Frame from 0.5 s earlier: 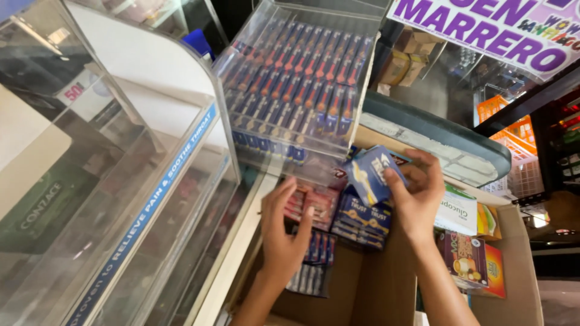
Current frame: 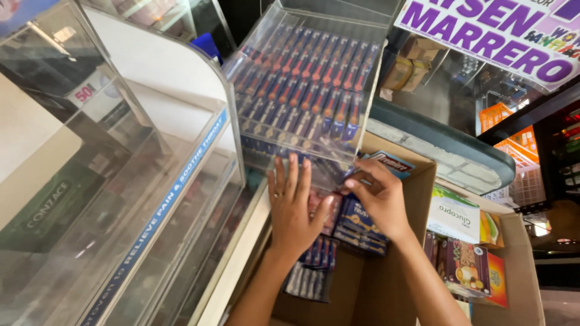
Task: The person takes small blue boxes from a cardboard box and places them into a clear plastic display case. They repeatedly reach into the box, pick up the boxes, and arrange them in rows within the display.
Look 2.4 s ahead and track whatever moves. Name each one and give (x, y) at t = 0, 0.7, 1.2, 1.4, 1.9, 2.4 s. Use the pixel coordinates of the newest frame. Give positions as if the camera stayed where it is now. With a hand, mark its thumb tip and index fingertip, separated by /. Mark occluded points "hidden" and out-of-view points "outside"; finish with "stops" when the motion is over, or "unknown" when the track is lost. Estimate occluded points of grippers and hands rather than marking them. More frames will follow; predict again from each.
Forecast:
small blue Trust box: (332, 172) (315, 163) stops
left hand: (329, 197)/(304, 160) (328, 195)/(306, 160) (322, 190)/(306, 159) (322, 190)/(305, 159) (323, 203)/(323, 192) (329, 206)/(332, 197)
right hand: (349, 181)/(353, 159) (328, 166)/(335, 154) (321, 165)/(357, 119) (324, 166)/(357, 121) (322, 260)/(311, 246) (323, 266)/(312, 259)

